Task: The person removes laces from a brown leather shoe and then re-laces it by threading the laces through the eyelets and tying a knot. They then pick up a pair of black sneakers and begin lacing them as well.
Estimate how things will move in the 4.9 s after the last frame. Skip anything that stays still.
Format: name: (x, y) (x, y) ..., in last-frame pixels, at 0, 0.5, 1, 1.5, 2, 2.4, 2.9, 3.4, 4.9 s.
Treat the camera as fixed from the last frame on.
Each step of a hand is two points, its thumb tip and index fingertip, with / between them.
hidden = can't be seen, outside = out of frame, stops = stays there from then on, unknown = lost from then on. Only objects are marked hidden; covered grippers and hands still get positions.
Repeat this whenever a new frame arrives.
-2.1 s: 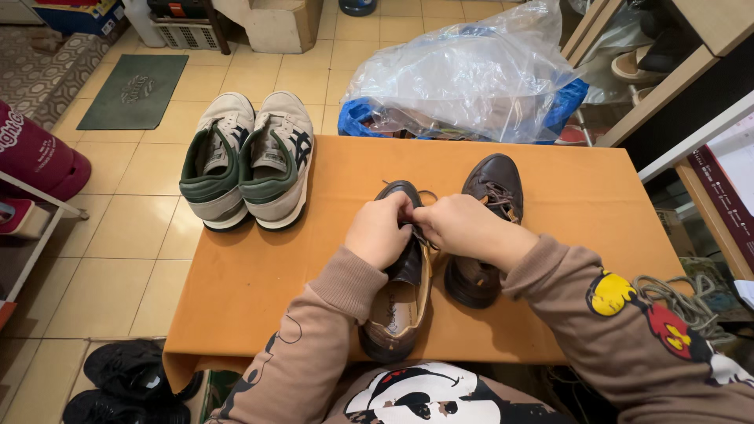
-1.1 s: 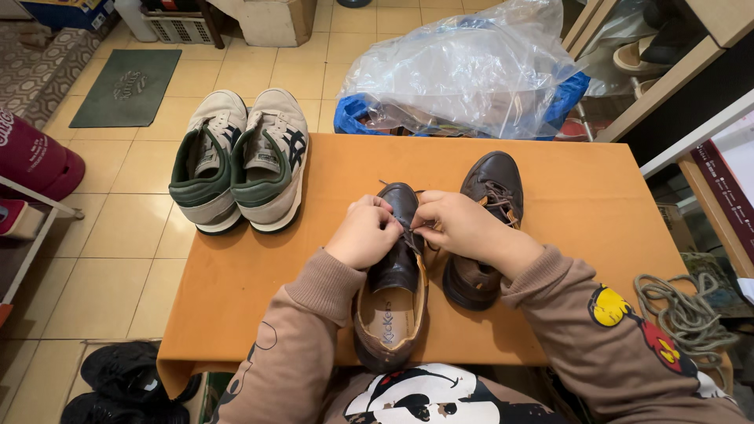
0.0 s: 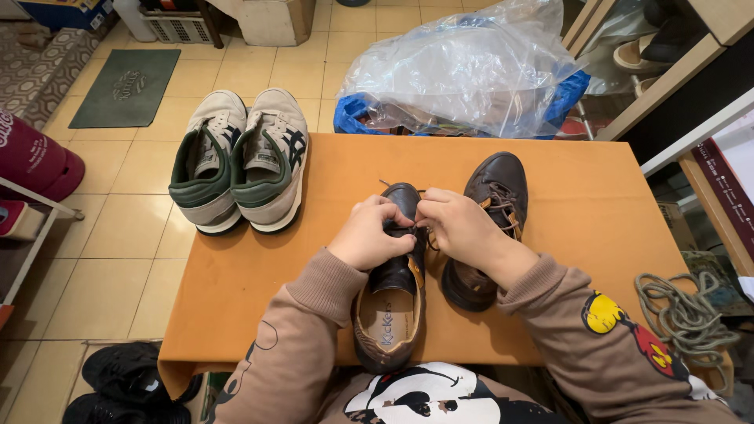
brown leather shoe: (392, 277) (393, 278) (396, 283) (400, 240) (388, 246) (396, 228) (386, 250) (374, 268) (380, 269)
brown shoelace: (418, 231) (418, 232) (430, 244) (412, 231) (426, 228) (435, 235) (429, 240) (430, 247) (429, 248)
left hand: (412, 242)/(404, 226) (409, 243)/(404, 230) (429, 265)/(397, 260) (390, 253)/(393, 240) (372, 266)/(382, 252) (363, 265)/(378, 257) (361, 288)/(370, 282) (373, 301)/(376, 300) (374, 322)/(368, 320)
right hand: (433, 223)/(425, 222) (433, 220)/(423, 220) (426, 237)/(423, 230) (431, 236)/(432, 229) (414, 284)/(414, 275) (396, 303)/(390, 295) (387, 320)/(385, 312) (381, 331)/(385, 330) (389, 313)/(385, 310)

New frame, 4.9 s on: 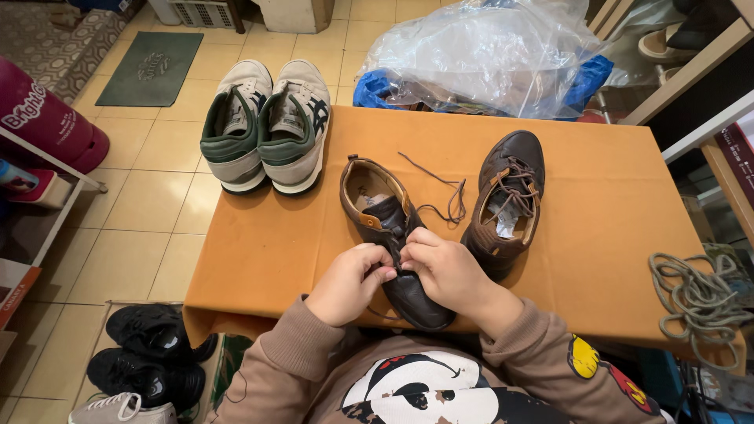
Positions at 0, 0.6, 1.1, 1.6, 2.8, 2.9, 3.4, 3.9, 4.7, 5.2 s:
brown shoelace: (449, 203) (448, 204) (449, 201) (451, 204) (440, 202) (434, 206) (501, 265) (652, 285) (663, 271) (659, 264)
left hand: (392, 273)/(387, 271) (389, 272)/(388, 271) (402, 305)/(409, 276) (431, 307)/(424, 261) (413, 290)/(410, 281) (411, 288)/(411, 280) (492, 306)/(498, 263) (623, 317)/(611, 262) (617, 349)/(626, 311) (531, 275)/(532, 253)
right hand: (408, 264)/(404, 260) (403, 287)/(411, 247) (422, 333)/(411, 258) (445, 310)/(436, 307) (422, 253)/(414, 228) (422, 257)/(417, 244) (518, 267)/(538, 235) (652, 291)/(648, 268) (675, 271)/(667, 246) (588, 256)/(589, 223)

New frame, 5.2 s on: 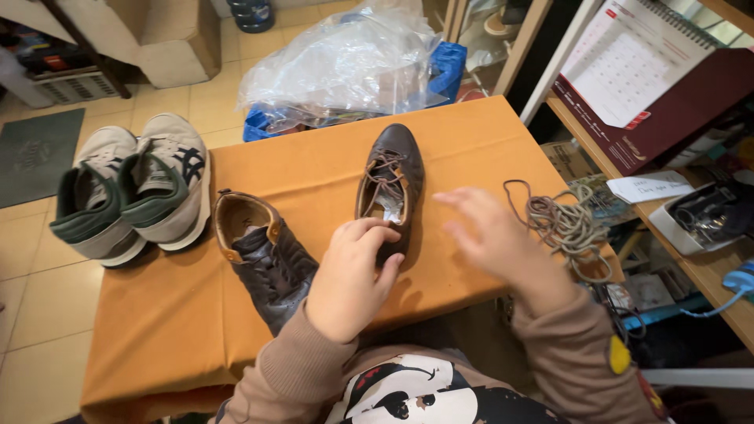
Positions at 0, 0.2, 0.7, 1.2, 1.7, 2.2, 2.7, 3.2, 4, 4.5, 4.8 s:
brown leather shoe: (271, 265) (271, 265) (271, 265) (271, 265) (271, 265) (271, 265) (271, 265) (271, 265) (271, 265) (270, 253) (244, 247)
brown leather shoe: (390, 192) (390, 192) (389, 193) (397, 202) (373, 219) (360, 229) (358, 230) (357, 228) (340, 230) stops
brown shoelace: (385, 171) (385, 171) (385, 171) (385, 171) (385, 171) (385, 171) (364, 211) (362, 206) (346, 221) stops
left hand: (397, 259)/(392, 239) (334, 260)/(308, 224) (306, 253)/(279, 207) (366, 252)/(375, 171) (393, 248)/(351, 167) (384, 247)/(334, 184) (366, 213)/(353, 184) (361, 207)/(355, 202) (326, 243)/(279, 187) (266, 262)/(278, 223) (250, 245)/(263, 246)
right hand: (451, 226)/(442, 198) (371, 251)/(382, 208) (398, 251)/(400, 218) (473, 172)/(454, 168) (379, 138)/(355, 133) (362, 172)/(372, 171) (359, 208)/(358, 191) (377, 194)/(384, 189) (351, 228)/(326, 217) (308, 223)/(279, 206) (297, 253)/(291, 243)

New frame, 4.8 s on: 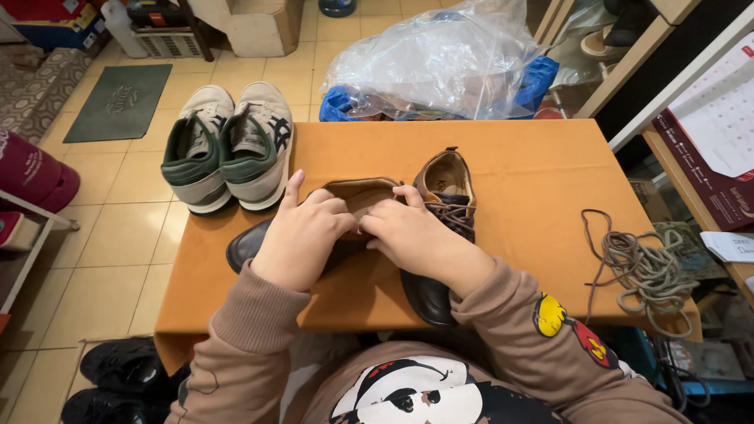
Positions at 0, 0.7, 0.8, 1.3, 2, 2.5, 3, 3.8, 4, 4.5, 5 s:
brown leather shoe: (330, 230) (356, 226) (359, 213) (318, 146) (325, 157) stops
left hand: (337, 230)/(347, 232) (332, 217)/(339, 214) (329, 200)/(337, 196) (280, 182)/(304, 160) (358, 187)/(354, 159) (440, 228)/(443, 214) (428, 202)/(432, 199) (443, 221)/(443, 212) (451, 224)/(449, 215) (439, 222)/(434, 212) (446, 218)/(451, 214)
right hand: (374, 245)/(371, 234) (382, 274)/(349, 222) (370, 259)/(347, 211) (296, 183)/(305, 174) (422, 168)/(424, 133) (470, 224)/(471, 218) (520, 210)/(524, 203) (497, 223)/(502, 219) (463, 232)/(470, 223) (465, 229)/(463, 219) (464, 232)/(459, 218)

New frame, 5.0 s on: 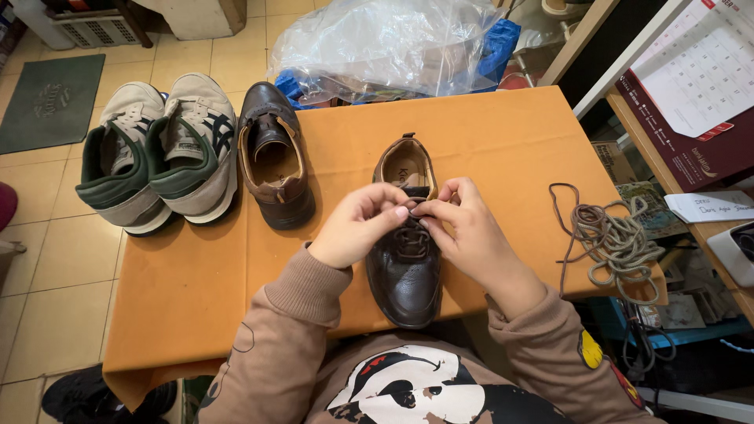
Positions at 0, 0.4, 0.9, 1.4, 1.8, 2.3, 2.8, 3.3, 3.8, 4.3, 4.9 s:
brown shoelace: (411, 219) (406, 212) (410, 220) (401, 213) (398, 210) (395, 213) (392, 217) (402, 212) (403, 210) (411, 212) (416, 217)
left hand: (403, 213)/(409, 208) (379, 211)/(385, 175) (388, 195)/(412, 180) (386, 205)/(378, 189) (390, 228)/(379, 176) (378, 223)/(374, 176) (354, 296)/(341, 288) (386, 206)/(357, 181) (390, 213)/(360, 167) (389, 215)/(361, 176) (394, 211)/(373, 192)
right hand: (425, 225)/(418, 211) (424, 223)/(417, 210) (423, 223)/(415, 209) (424, 203)/(420, 175) (403, 195)/(408, 183) (380, 172)/(376, 168) (401, 213)/(404, 202) (434, 197)/(434, 204) (419, 200)/(417, 201) (500, 188)/(474, 185) (486, 199)/(475, 211)

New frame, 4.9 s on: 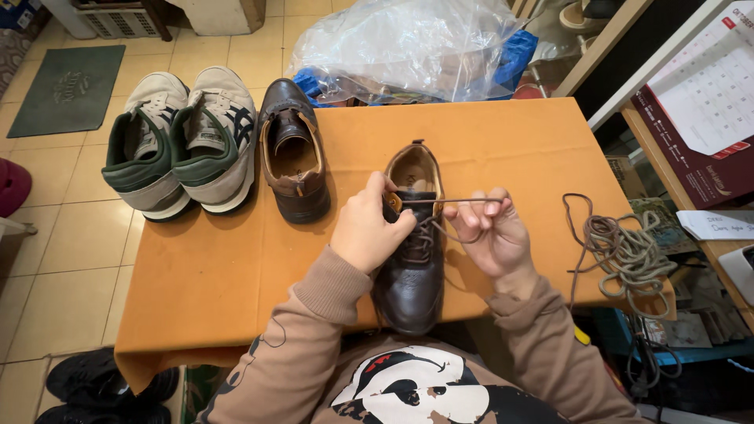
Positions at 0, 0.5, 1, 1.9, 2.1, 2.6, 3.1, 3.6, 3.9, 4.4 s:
brown shoelace: (431, 216) (417, 224) (417, 230) (418, 229) (416, 227) (423, 219) (427, 228) (423, 228) (422, 228) (432, 225)
left hand: (410, 208)/(390, 188) (411, 209)/(389, 190) (398, 202)/(387, 186) (391, 213)/(384, 213) (383, 205)/(373, 207) (378, 208)/(371, 215) (405, 226)/(415, 204) (404, 220)/(407, 208) (408, 221)/(409, 210) (417, 227)/(418, 207)
right hand: (503, 200)/(491, 212) (424, 208)/(422, 194) (429, 191)/(430, 187) (440, 236)/(449, 226) (456, 218)/(459, 215) (466, 210)/(469, 207) (447, 223)/(438, 213) (431, 229)/(435, 215) (431, 227)/(433, 218) (453, 213)/(455, 203)

